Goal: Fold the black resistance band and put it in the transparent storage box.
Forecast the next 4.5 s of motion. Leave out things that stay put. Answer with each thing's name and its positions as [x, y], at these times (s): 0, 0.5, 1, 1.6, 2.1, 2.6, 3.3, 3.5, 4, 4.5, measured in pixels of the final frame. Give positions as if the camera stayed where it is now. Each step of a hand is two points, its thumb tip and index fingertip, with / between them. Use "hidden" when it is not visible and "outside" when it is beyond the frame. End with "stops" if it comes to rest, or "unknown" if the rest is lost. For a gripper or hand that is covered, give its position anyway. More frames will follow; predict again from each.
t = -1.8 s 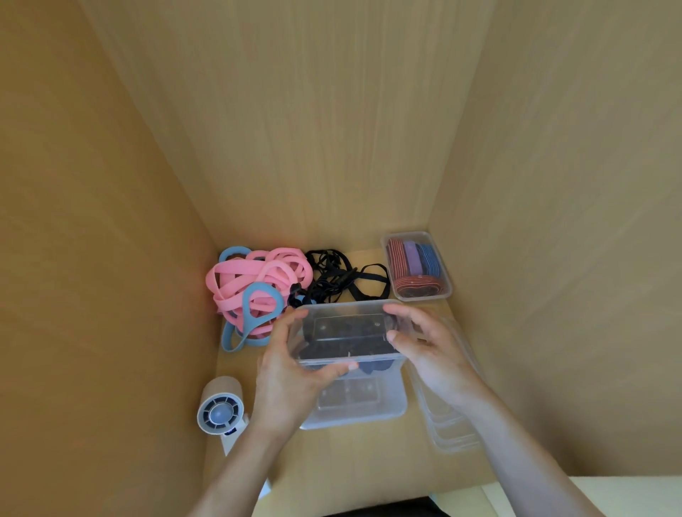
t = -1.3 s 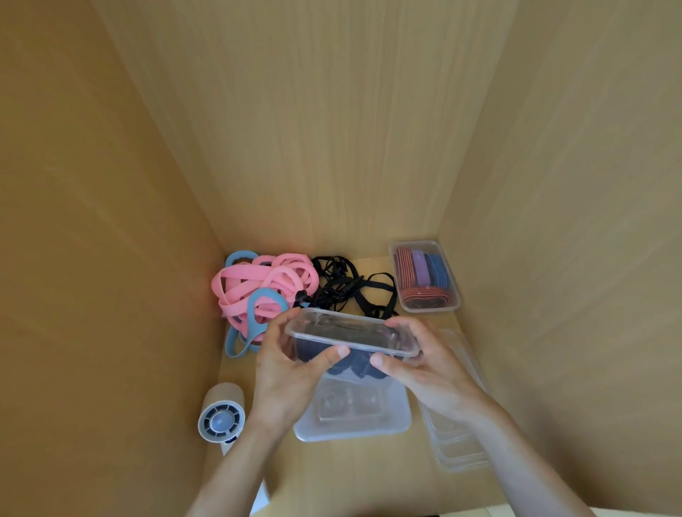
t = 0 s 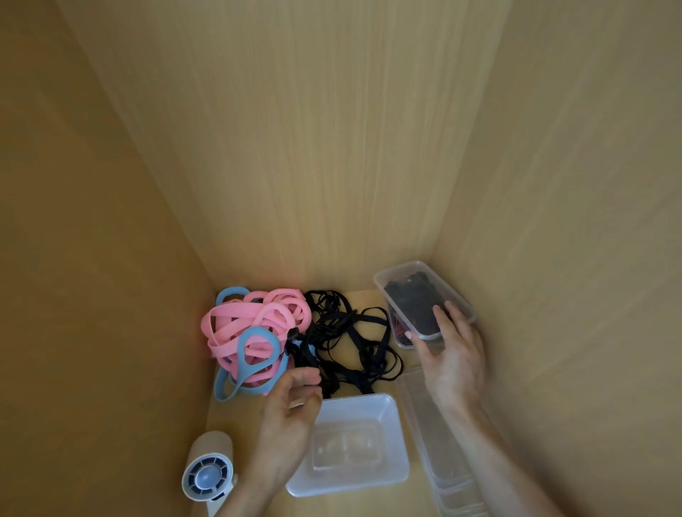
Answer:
black resistance band with hooks: [325, 360] [325, 360] [325, 360] [304, 366] [286, 352] [288, 361] [447, 344] [434, 341] [450, 225] [450, 227]
left hand: [311, 400]/[320, 380] [308, 410]/[316, 391] [345, 499]/[319, 390] [322, 453]/[294, 387] [297, 402]/[299, 368] [327, 364]/[319, 331] [392, 208]/[401, 226] [386, 190]/[403, 212] [384, 129]/[383, 117] [284, 42]/[282, 24]
right hand: [411, 335]/[437, 312] [419, 357]/[437, 304] [380, 378]/[370, 365] [347, 345]/[336, 325] [346, 317]/[344, 303] [358, 276]/[369, 259] [405, 209]/[386, 185] [405, 218]/[398, 155] [354, 242]/[354, 261] [402, 240]/[403, 270]

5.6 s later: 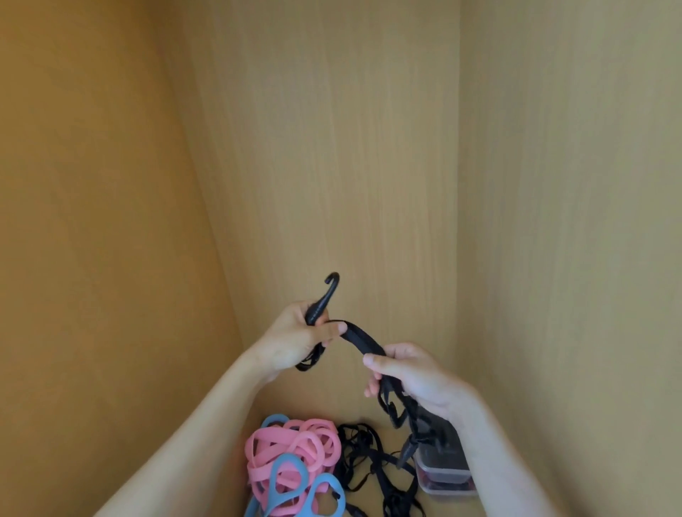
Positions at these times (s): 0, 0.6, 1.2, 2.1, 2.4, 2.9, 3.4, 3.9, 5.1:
black resistance band with hooks: [368, 346] [340, 351] [329, 361] [338, 414] [345, 414] [343, 414] [332, 417] [344, 443] [342, 398]
left hand: [347, 326]/[319, 329] [283, 301]/[259, 309] [280, 360]/[242, 363] [328, 351]/[338, 334] [341, 375]/[345, 342] [356, 362]/[354, 354] [343, 379]/[341, 357] [367, 387]/[373, 381] [326, 342]/[324, 342]
right hand: [361, 358]/[374, 377] [379, 367]/[364, 382] [391, 357]/[382, 350] [354, 377]/[353, 359] [345, 370]/[345, 384] [333, 381]/[342, 397] [351, 365]/[355, 351] [343, 350]/[347, 349] [314, 411]/[315, 422]

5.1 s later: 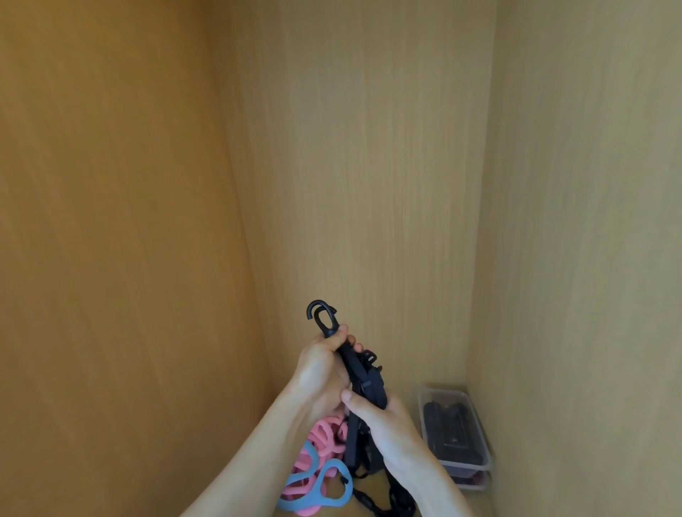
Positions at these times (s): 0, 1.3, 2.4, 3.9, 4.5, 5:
black resistance band with hooks: [364, 384] [390, 404] [361, 419] [374, 443] [350, 490] outside
left hand: [350, 330]/[349, 331] [371, 406]/[367, 419] [351, 386]/[361, 375] [356, 424]/[364, 420] [342, 479]/[354, 472] outside/[324, 506]
right hand: [339, 393]/[338, 404] [379, 410]/[388, 427] [353, 438]/[355, 473] [366, 473]/[357, 426] outside/[357, 451] outside/[356, 515]

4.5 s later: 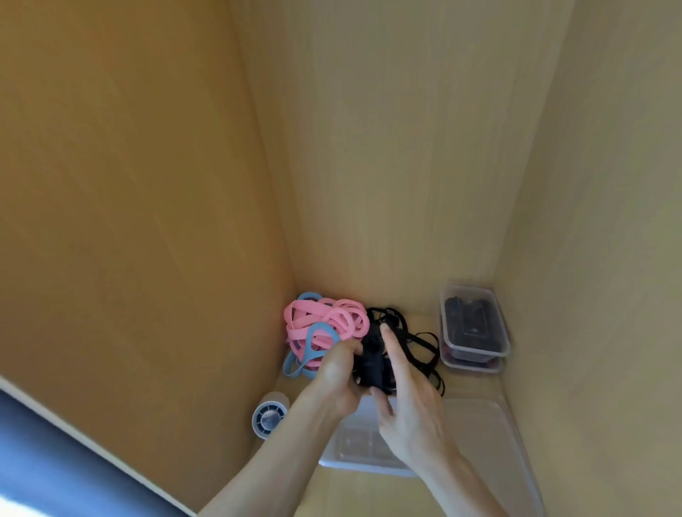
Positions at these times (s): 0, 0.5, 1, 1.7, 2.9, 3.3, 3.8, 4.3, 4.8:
black resistance band with hooks: [373, 365] [371, 405] [354, 429] [351, 435] [364, 438] [356, 435] [351, 436] stops
black resistance band with hooks: [410, 341] [410, 341] [410, 341] [410, 341] [410, 341] [400, 338] [398, 339] [398, 337] [396, 325]
left hand: [365, 356]/[376, 351] [353, 449]/[347, 377] [365, 471]/[346, 389] [366, 477]/[356, 409] [356, 440]/[350, 398] [361, 423]/[354, 399] [348, 389]/[346, 376] [350, 382]/[352, 372] [359, 364]/[367, 353]
right hand: [373, 393]/[381, 333] [373, 425]/[377, 385] [353, 439]/[360, 415] [346, 437]/[355, 434] [400, 364]/[395, 370] [391, 374]/[391, 371] [386, 373]/[387, 370] [407, 364]/[403, 371] [408, 294]/[405, 285]

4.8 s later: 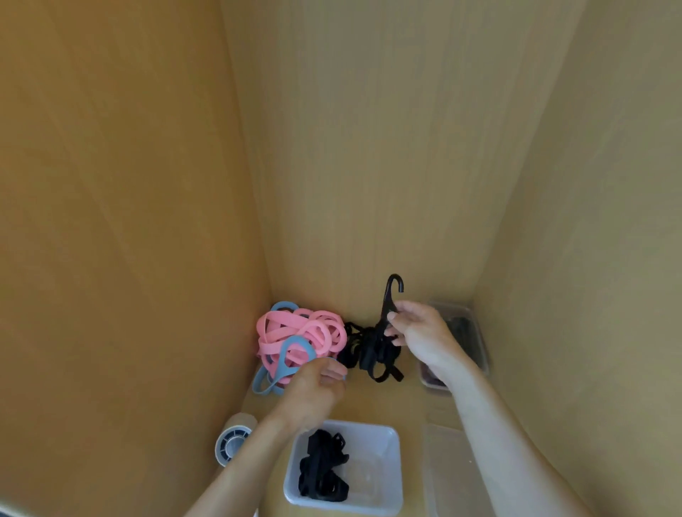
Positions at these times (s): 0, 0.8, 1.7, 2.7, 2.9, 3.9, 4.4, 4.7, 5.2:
black resistance band with hooks: [376, 343] [394, 279] [416, 209] [465, 88] [456, 111] [409, 297] [421, 279] [416, 281] [420, 294]
left hand: [336, 386]/[344, 374] [408, 280]/[384, 259] [398, 260]/[398, 258] [403, 254]/[397, 262] [397, 252]/[381, 261] [386, 224]/[387, 205] [356, 220]/[373, 214] [379, 209]/[374, 221] [351, 218]/[357, 202]
right hand: [390, 313]/[387, 303] [420, 177]/[418, 169] outside outside outside [386, 202]/[392, 199] [442, 171]/[446, 176] [433, 197]/[436, 201] [469, 193]/[477, 215]

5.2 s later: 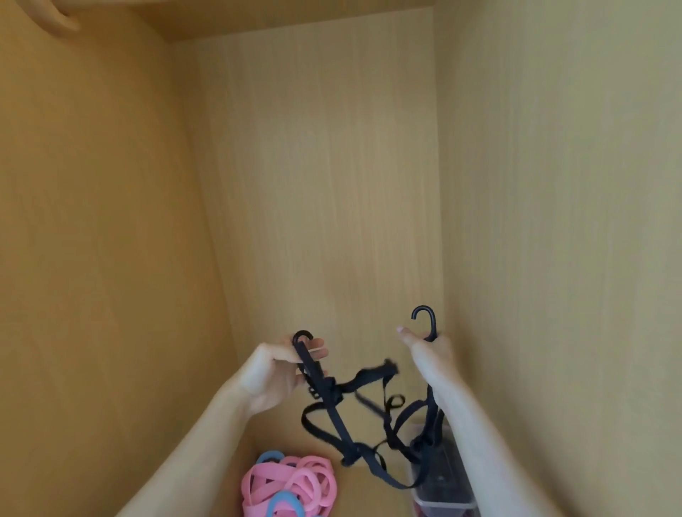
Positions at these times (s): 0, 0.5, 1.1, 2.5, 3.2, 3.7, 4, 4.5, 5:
black resistance band with hooks: [373, 421] [364, 432] [364, 408] [365, 311] [366, 295] [383, 323] [377, 325] [372, 310] [373, 315]
left hand: [306, 365]/[313, 348] [325, 327]/[333, 320] [334, 306]/[346, 301] [369, 389]/[365, 367] [312, 357]/[312, 358] [335, 387]/[350, 351] [387, 378]/[373, 373] [312, 397]/[315, 393] [328, 396]/[334, 385]
right hand: [401, 325]/[414, 340] [369, 320]/[369, 329] [357, 322]/[353, 314] [391, 215]/[376, 217] [427, 169]/[426, 186] [404, 194]/[401, 212] [414, 197]/[406, 215] [437, 186]/[431, 205] [414, 176]/[413, 188]

